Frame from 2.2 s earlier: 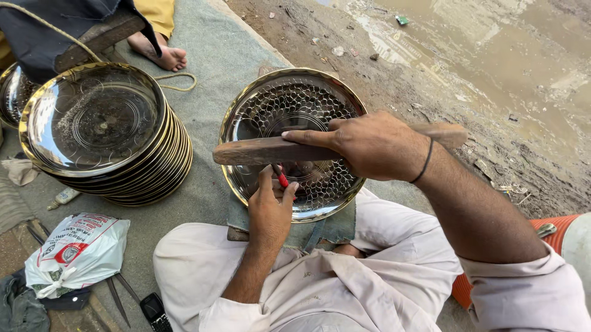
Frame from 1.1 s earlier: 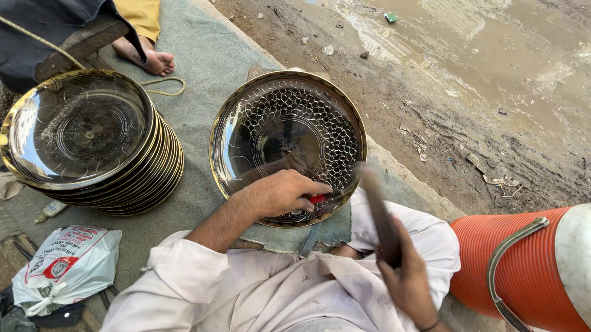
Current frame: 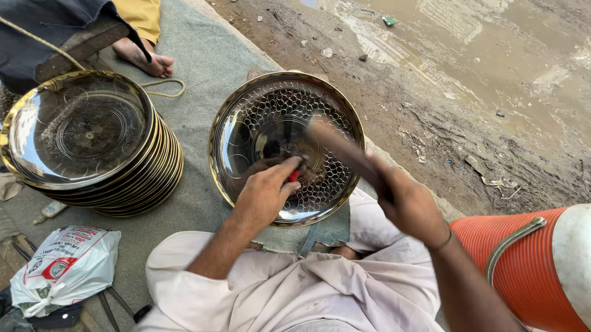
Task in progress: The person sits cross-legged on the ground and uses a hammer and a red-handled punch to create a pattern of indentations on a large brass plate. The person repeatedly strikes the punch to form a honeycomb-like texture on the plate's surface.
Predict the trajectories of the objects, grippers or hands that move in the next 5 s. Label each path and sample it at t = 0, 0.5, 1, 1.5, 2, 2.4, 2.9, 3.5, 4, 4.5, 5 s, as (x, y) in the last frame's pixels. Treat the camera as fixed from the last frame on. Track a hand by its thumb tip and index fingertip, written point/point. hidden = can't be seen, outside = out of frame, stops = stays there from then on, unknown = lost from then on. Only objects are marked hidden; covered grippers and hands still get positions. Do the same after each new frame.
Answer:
wooden mallet stick: (374, 175) (350, 140) (347, 133) (379, 179) (369, 175) (300, 138) (285, 129) (385, 150) (412, 258) (395, 245) (397, 216)
red-handled punch: (295, 174) (268, 182) (271, 175) (306, 175) (280, 176) (266, 185) (275, 178) (303, 174) (320, 201) (315, 187) (308, 183)
left hand: (300, 184)/(298, 157) (282, 186)/(264, 172) (285, 178)/(267, 162) (308, 186)/(312, 157) (291, 184)/(280, 163) (281, 188)/(264, 182) (287, 183)/(272, 168) (308, 185)/(305, 158) (313, 212)/(335, 199) (309, 198)/(330, 180) (302, 195)/(317, 173)
right hand: (377, 197)/(369, 154) (336, 141)/(288, 124) (333, 139)/(291, 124) (387, 205)/(386, 157) (371, 209)/(374, 164) (324, 150)/(282, 117) (319, 140)/(274, 116) (393, 188)/(377, 137) (388, 274)/(407, 244) (381, 277)/(407, 240) (383, 243)/(395, 204)

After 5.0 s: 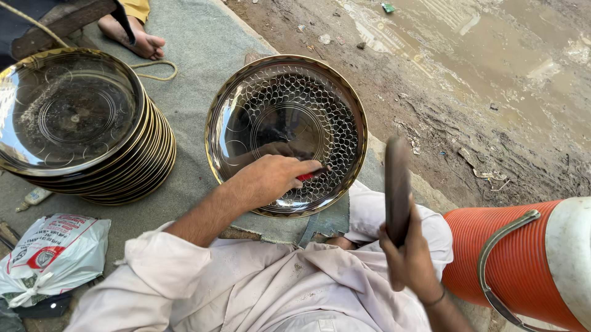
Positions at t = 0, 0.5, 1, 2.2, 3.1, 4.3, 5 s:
wooden mallet stick: (397, 210) (357, 134) (297, 177) (392, 167) (407, 216) (334, 141) (383, 146)
red-handled punch: (307, 175) (264, 169) hidden (302, 160) (307, 162) (263, 166) (273, 161)
left hand: (301, 188)/(316, 165) (274, 177)/(258, 157) (261, 171)/(253, 158) (304, 173)/(308, 140) (305, 175)/(316, 145) (276, 171)/(260, 156) (282, 168)/(267, 142)
right hand: (381, 237)/(395, 198) (347, 142)/(306, 110) (346, 187)/(314, 144) (386, 203)/(393, 149) (387, 240)/(413, 200) (345, 162)/(303, 116) (388, 157)/(353, 120)

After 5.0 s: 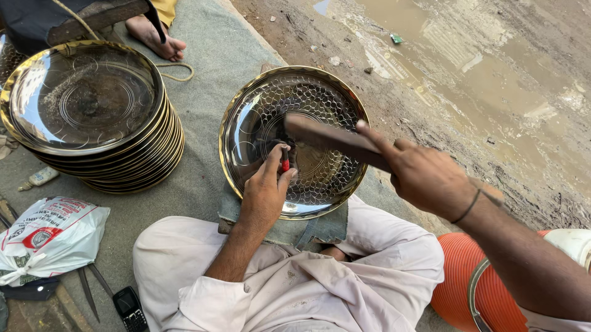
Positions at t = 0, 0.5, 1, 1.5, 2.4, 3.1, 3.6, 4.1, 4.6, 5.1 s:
wooden mallet stick: (392, 159) (399, 176) (389, 244) (396, 195) (405, 164) (394, 235) (392, 158) (327, 110) (399, 140) (407, 146)
red-handled punch: (285, 163) (307, 166) (313, 176) (306, 166) (291, 163) (297, 161) (293, 160) (269, 170) (270, 172) (284, 163)
left hand: (293, 171)/(282, 144) (310, 178)/(318, 147) (310, 187)/(325, 171) (304, 178)/(312, 151) (299, 171)/(293, 146) (300, 173)/(298, 146) (298, 173)/(292, 147) (281, 172)/(267, 167) (283, 175)/(264, 158) (293, 173)/(284, 153)
right hand: (397, 170)/(367, 131) (402, 216)/(404, 155) (384, 275)/(402, 232) (407, 226)/(402, 179) (407, 176)/(370, 145) (389, 265)/(405, 221) (398, 188)/(391, 124) (350, 148)/(320, 71) (374, 145)/(337, 115) (395, 145)/(354, 128)

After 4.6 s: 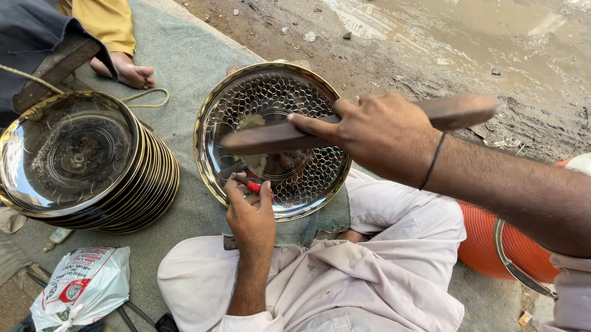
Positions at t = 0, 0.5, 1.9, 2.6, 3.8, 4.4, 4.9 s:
wooden mallet stick: (360, 125) (373, 128) (342, 146) (354, 154) (365, 139) (412, 207) (392, 251)
red-handled punch: (252, 186) (264, 174) (262, 177) (298, 176) (269, 179) (312, 179) (313, 189)
left hand: (266, 186)/(242, 174) (276, 181)/(261, 164) (274, 184)/(255, 161) (300, 189)/(302, 158) (282, 185)/(259, 168) (314, 192)/(315, 166) (309, 202)/(321, 179)
right hand: (335, 139)/(292, 118) (360, 130)/(316, 124) (367, 186)/(351, 121) (343, 182)/(367, 141) (336, 141)/(301, 118) (407, 226)/(398, 169) (386, 281)/(402, 233)

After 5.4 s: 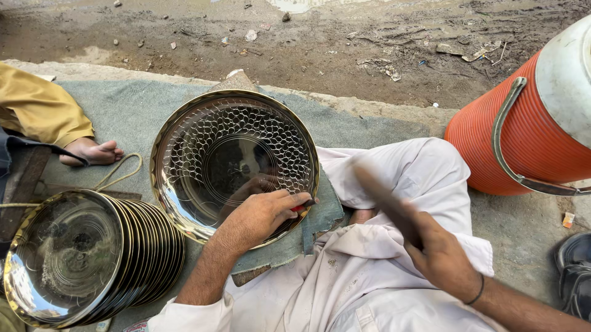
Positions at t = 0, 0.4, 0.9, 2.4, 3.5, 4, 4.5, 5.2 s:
wooden mallet stick: (402, 219) (382, 182) (318, 129) (384, 182) (381, 141) (329, 129) (399, 168) (384, 160)
red-handled punch: (298, 207) (279, 192) (250, 199) (286, 191) (275, 185) (256, 193) (287, 184) (284, 183)
left hand: (294, 216)/(306, 196) (285, 204)/(277, 174) (263, 201)/(238, 189) (291, 203)/(288, 176) (286, 199)/(271, 174) (269, 199)/(251, 181) (291, 194)/(288, 165) (289, 194)/(283, 166)
right hand: (406, 245)/(393, 202) (390, 199)/(351, 159) (307, 140)/(253, 127) (402, 214)/(377, 168) (384, 155)/(328, 119) (332, 144)/(272, 120) (409, 197)/(386, 136) (394, 173)/(359, 140)

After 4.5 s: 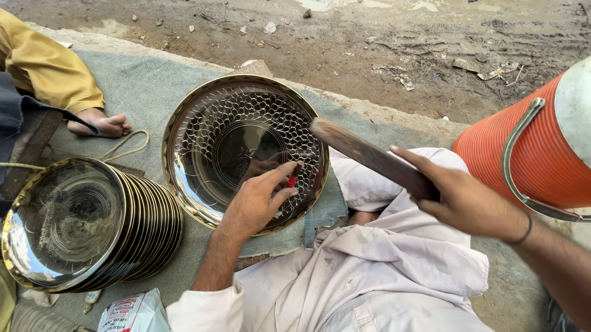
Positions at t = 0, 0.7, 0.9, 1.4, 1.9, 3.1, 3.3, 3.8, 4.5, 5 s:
wooden mallet stick: (406, 175) (392, 166) (374, 142) (285, 116) (373, 119) (284, 107) (252, 123) (317, 99) (396, 179) (397, 162)
red-handled punch: (293, 180) (290, 179) (283, 177) (260, 186) (273, 177) (253, 185) (251, 192) (250, 192) (274, 174) (285, 176)
left hand: (296, 191)/(296, 161) (294, 190)/(290, 161) (289, 187)/(278, 159) (275, 188)/(250, 175) (284, 183)/(266, 163) (269, 187)/(245, 174) (266, 190)/(242, 183) (262, 185)/(243, 186) (282, 183)/(278, 149) (286, 189)/(290, 161)
right hand: (414, 205)/(397, 142) (400, 179)/(370, 143) (386, 154)/(337, 123) (322, 126)/(247, 99) (372, 134)/(311, 104) (338, 113)/(269, 108) (298, 115)/(221, 125) (289, 113)/(234, 118) (396, 208)/(393, 159) (391, 194)/(403, 144)

